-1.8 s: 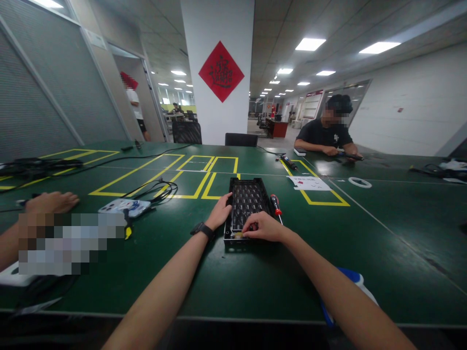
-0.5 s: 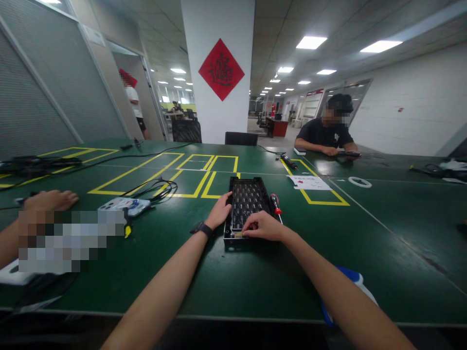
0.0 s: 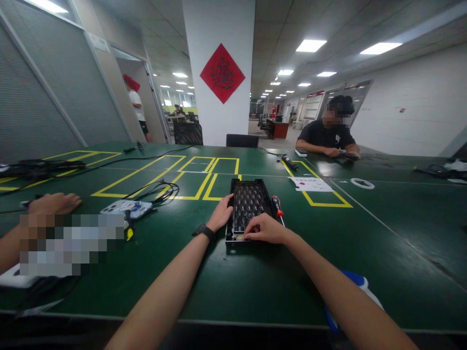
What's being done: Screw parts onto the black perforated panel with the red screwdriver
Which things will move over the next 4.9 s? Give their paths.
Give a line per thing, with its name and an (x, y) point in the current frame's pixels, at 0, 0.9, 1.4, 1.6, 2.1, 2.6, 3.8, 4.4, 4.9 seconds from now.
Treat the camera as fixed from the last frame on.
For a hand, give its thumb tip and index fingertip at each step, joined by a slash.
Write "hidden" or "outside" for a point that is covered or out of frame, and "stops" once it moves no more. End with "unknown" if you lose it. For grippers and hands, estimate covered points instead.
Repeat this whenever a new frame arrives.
red and black screwdriver: (279, 210) (279, 210) (279, 210) (279, 210) (279, 210) (279, 210) (268, 183) (261, 199) (260, 197)
left hand: (230, 207)/(233, 195) (230, 208)/(233, 195) (230, 208)/(233, 195) (229, 208)/(233, 195) (229, 208)/(233, 195) (229, 208)/(233, 195) (230, 210)/(233, 198) (248, 224)/(246, 224) (247, 222)/(247, 225)
right hand: (247, 238)/(245, 235) (247, 238)/(246, 236) (244, 218)/(244, 217) (240, 215)/(240, 215) (234, 230)/(236, 229) (236, 234)/(235, 235) (267, 187)/(260, 192) (258, 202)/(254, 199) (259, 202)/(253, 199)

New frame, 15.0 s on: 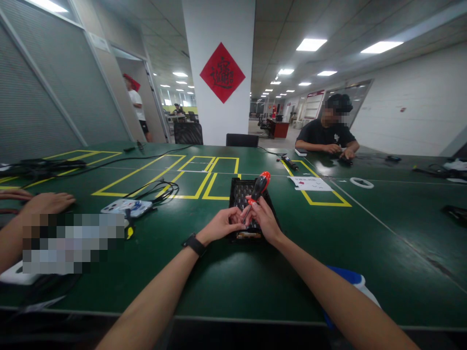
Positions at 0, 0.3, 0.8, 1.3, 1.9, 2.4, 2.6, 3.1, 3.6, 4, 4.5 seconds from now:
red and black screwdriver: (255, 196) (255, 196) (255, 196) (257, 197) (257, 196) (257, 197) (255, 197) (255, 197) (283, 196) (277, 207) (279, 206)
left hand: (246, 227)/(243, 223) (245, 225)/(244, 225) (245, 226)/(242, 225) (246, 227)/(243, 226) (245, 224)/(242, 224) (246, 227)/(244, 226) (246, 226)/(247, 226) (245, 227)/(246, 228) (232, 199)/(231, 194) (232, 203)/(232, 194) (233, 203)/(232, 193)
right hand: (255, 203)/(249, 198) (256, 203)/(248, 198) (256, 204)/(249, 198) (255, 203)/(249, 199) (256, 203)/(249, 199) (256, 203)/(249, 198) (256, 203)/(249, 198) (255, 204)/(248, 199) (280, 196)/(282, 200) (277, 209)/(282, 210) (243, 212)/(243, 211)

